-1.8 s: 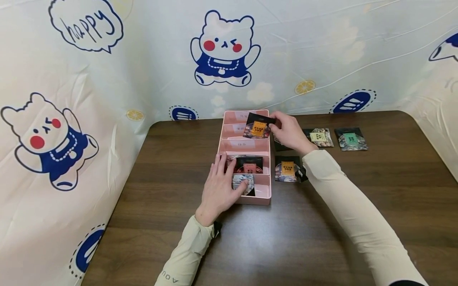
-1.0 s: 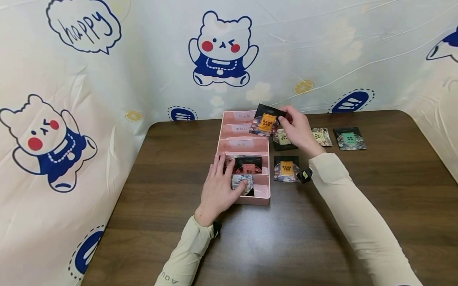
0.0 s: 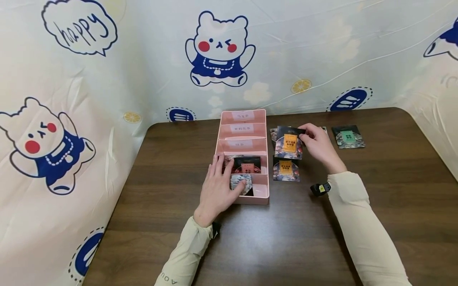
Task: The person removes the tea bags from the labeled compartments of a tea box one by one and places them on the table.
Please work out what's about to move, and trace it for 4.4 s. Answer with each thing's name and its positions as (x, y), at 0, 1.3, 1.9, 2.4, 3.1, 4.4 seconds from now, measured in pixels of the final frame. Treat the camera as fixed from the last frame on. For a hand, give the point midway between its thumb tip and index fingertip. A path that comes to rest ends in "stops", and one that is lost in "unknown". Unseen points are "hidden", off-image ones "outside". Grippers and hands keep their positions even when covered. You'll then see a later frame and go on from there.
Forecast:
black tea bag with orange label: (289, 143) (319, 160) (323, 166) (323, 168) stops
right hand: (293, 131) (324, 149) (325, 154) stops

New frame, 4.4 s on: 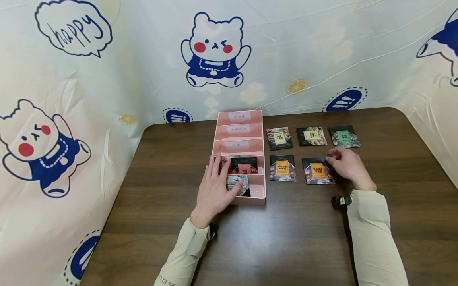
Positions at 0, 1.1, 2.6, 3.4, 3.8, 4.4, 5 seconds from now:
right hand: (322, 156) (265, 155) (243, 163) (243, 167) (244, 166) (245, 164) (246, 162)

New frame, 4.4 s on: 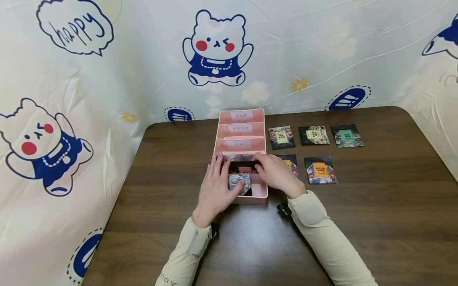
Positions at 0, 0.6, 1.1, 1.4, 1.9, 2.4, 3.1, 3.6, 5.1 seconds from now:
black tea bag with red label: (245, 168) (245, 166) (248, 163) (251, 159) (255, 152) (264, 147) (289, 149) (309, 152) (361, 165)
right hand: (247, 164) (248, 161) (251, 156) (254, 152) (259, 146) (270, 141) (292, 139) (313, 140) (364, 150)

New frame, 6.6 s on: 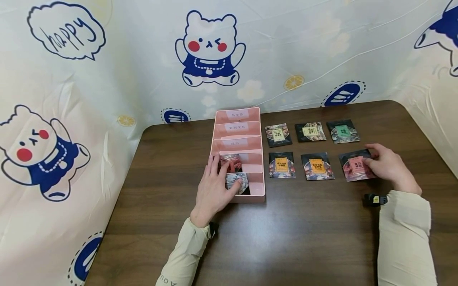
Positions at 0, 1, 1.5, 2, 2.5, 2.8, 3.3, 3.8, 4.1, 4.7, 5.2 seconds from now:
right hand: (360, 152) (359, 153) (342, 146) (301, 145) (256, 152) (242, 157) (231, 162) (228, 161) (227, 160) (226, 164) (227, 165)

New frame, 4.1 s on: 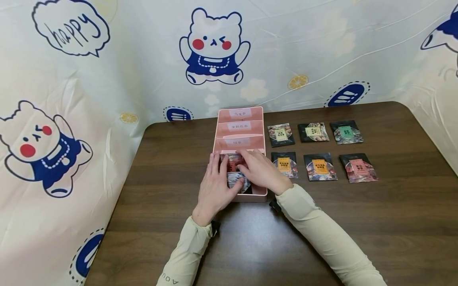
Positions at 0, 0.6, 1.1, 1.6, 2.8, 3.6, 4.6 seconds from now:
black tea bag with red label: (233, 163) (232, 164) (232, 164) (233, 164) (236, 164) (241, 162) (245, 152)
right hand: (230, 159) (229, 163) (230, 164) (230, 164) (238, 161) (245, 156) (250, 145)

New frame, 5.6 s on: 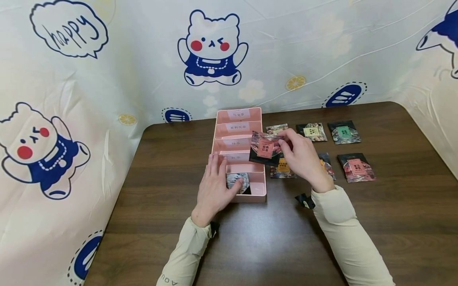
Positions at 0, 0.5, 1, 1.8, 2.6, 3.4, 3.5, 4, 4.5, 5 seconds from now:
black tea bag with red label: (266, 148) (273, 149) (280, 153) (284, 163) (283, 177) (284, 189) (285, 190) (286, 198) stops
right hand: (272, 138) (280, 139) (287, 143) (289, 153) (288, 167) (289, 177) (290, 179) (289, 184) stops

